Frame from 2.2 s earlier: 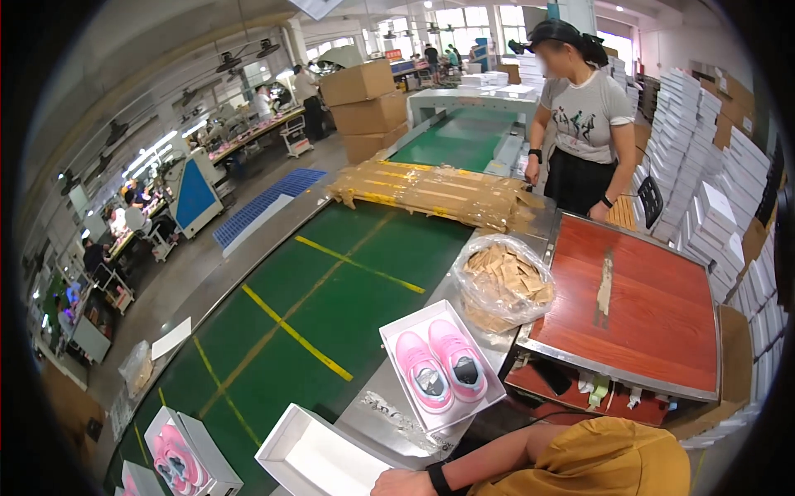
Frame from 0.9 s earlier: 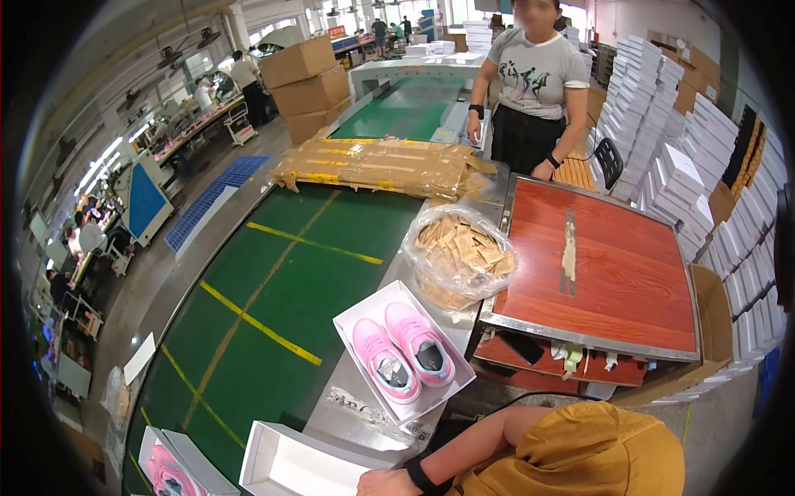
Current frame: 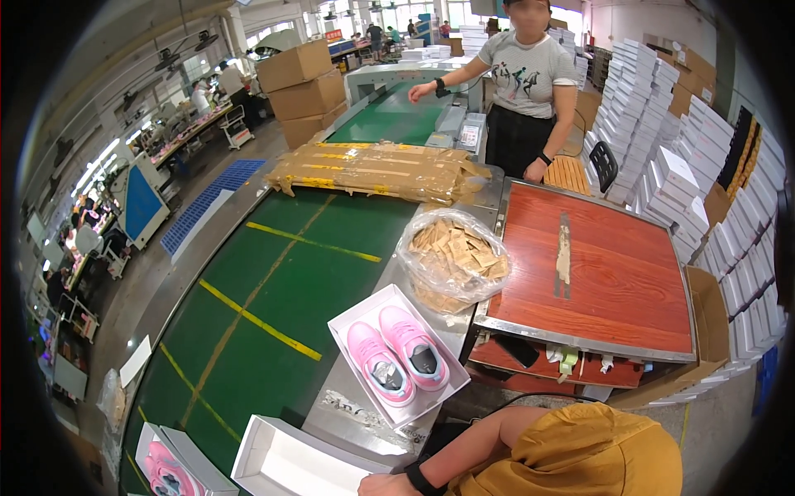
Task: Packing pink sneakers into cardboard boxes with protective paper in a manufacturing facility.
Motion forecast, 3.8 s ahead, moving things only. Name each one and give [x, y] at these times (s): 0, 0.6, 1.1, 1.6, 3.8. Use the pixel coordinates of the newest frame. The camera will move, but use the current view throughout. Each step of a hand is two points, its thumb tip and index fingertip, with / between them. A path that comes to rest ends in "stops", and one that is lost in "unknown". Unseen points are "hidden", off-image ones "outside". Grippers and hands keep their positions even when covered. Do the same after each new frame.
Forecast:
white shoebox base: [306, 461] [304, 462] [304, 462] [299, 464] [315, 483]

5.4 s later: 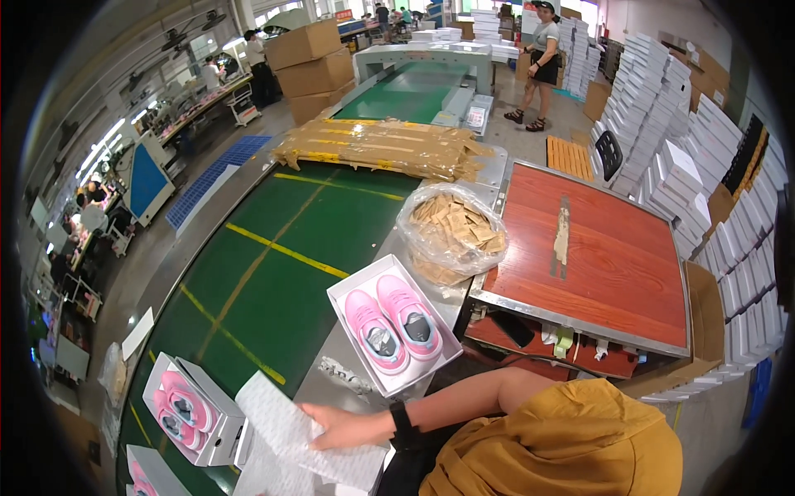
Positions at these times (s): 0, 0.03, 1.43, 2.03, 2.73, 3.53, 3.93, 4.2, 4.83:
white tissue paper sheet: [298, 446] [301, 446] [331, 409] [334, 411] [335, 423] [332, 427] [320, 434] [304, 447] [300, 457]
left hand: outside/[267, 494] outside outside outside outside outside outside outside outside
right hand: [313, 449]/[288, 414] [315, 443]/[290, 408] [364, 387]/[344, 361] [363, 388]/[343, 362] [368, 391]/[350, 370] [369, 384]/[352, 365] [375, 338]/[360, 301] [386, 294]/[365, 262] [363, 272]/[325, 256]

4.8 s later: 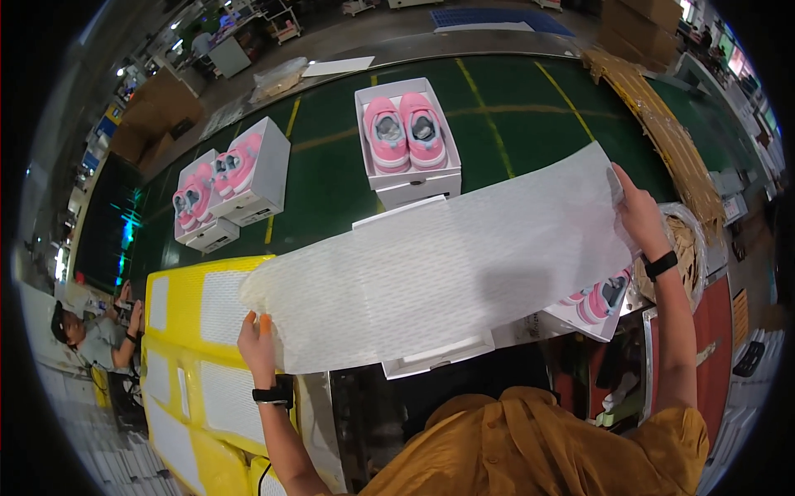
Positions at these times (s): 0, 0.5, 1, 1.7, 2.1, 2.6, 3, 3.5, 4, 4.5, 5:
pink sneaker: [605, 298] [605, 298] [605, 298] [597, 284] [592, 287] [407, 258] [335, 308] [358, 317] [356, 346] stops
pink sneaker: [574, 296] [574, 296] [574, 296] [574, 296] [574, 296] [574, 296] [574, 296] [574, 296] [574, 296] [551, 273] [563, 264]
white tissue paper sheet: [437, 273] [431, 272] [359, 299] [363, 294] [352, 295] [345, 300] [281, 308] [314, 315] [312, 313] [414, 292] [401, 291]
left hand: [264, 316]/[254, 313] [267, 316]/[255, 315] [253, 339]/[243, 337] [251, 335]/[242, 332] [247, 335]/[239, 332] [239, 337]/[231, 335] [192, 339]/[211, 316] [325, 336]/[334, 320] [319, 332]/[303, 293] [387, 298]/[375, 251] [378, 312]/[366, 291]
right hand: [626, 209]/[617, 167] [506, 298]/[508, 259] [439, 308]/[446, 272] [610, 269]/[615, 241] [602, 279]/[605, 259] [459, 245]/[454, 190] [347, 296]/[346, 273] [363, 325]/[363, 290] [430, 312]/[437, 266] [527, 327]/[549, 294] [532, 306]/[541, 292]

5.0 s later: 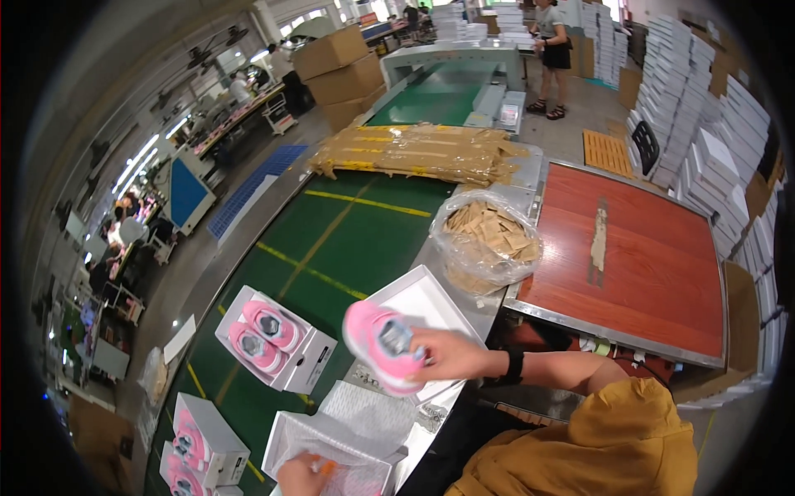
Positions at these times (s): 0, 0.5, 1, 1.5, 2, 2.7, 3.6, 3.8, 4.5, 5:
white shoebox base: [333, 461] [333, 461] [333, 461] [333, 461] [333, 461] [333, 461] [333, 461] [333, 461] [333, 461] [341, 477]
white GEOX shoebox lid: [420, 325] [420, 325] [420, 325] [420, 325] [420, 325] [355, 411] [308, 493] [302, 490] [328, 482] [328, 478]
pink sneaker: [384, 347] [264, 480] [325, 448] [328, 454] [312, 470] hidden hidden hidden hidden hidden
white tissue paper sheet: [348, 444] [343, 448] [363, 438] [338, 438] [316, 484] [298, 494] hidden hidden hidden hidden
left hand: [346, 467]/[330, 462] [261, 488]/[250, 481] [305, 446]/[314, 458] [303, 459]/[307, 456] outside/[315, 486] [329, 480]/[280, 457] outside/[297, 491] [309, 494]/[294, 485] outside outside
right hand: [409, 380]/[411, 364] [374, 475]/[345, 452] [405, 430]/[407, 427] [379, 429]/[367, 410] [381, 477]/[356, 473] [420, 402]/[390, 374] [317, 440]/[314, 432] [310, 438]/[311, 431] [282, 426]/[295, 415] [370, 473]/[364, 445]

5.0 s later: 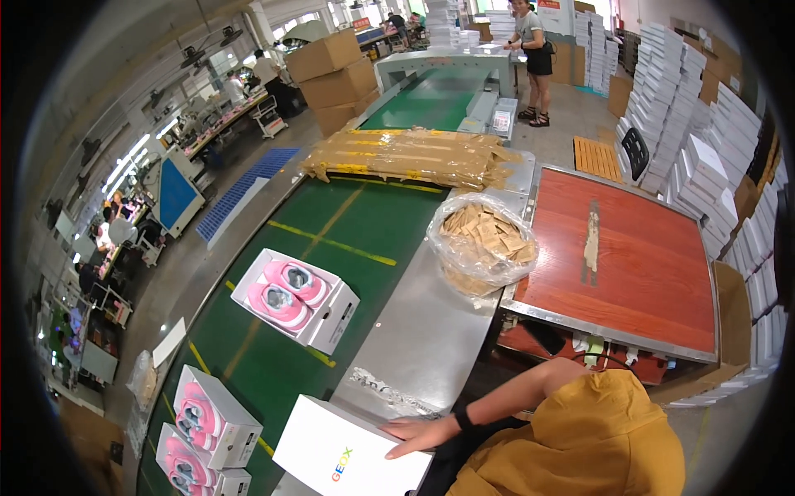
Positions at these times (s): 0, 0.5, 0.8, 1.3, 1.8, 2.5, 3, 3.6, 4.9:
white shoebox base: [358, 456] [411, 316] [385, 145] [340, 116] [340, 116] [340, 116] hidden hidden hidden
white GEOX shoebox lid: [348, 456] [409, 283] [387, 129] [351, 104] [351, 104] [351, 104] hidden hidden hidden
white shoebox base: [317, 312] [317, 312] [317, 312] [313, 314] [310, 414] [312, 434] [319, 461] [325, 468] outside
white lid with pair of pink sneakers: [286, 293] [286, 293] [286, 293] [293, 292] [290, 400] [378, 343] [419, 317] stops
left hand: outside/[363, 491] [347, 476]/[361, 467] [353, 474]/[364, 467] [348, 480]/[359, 475] [292, 441]/[276, 433] [379, 469]/[344, 453] outside outside outside
right hand: [386, 453]/[376, 427] [473, 300]/[442, 308] [390, 173]/[400, 184] [335, 294]/[325, 291] [343, 395]/[310, 372] [449, 349]/[413, 318] [454, 314]/[443, 293] [409, 486]/[405, 469] [367, 413]/[351, 392]

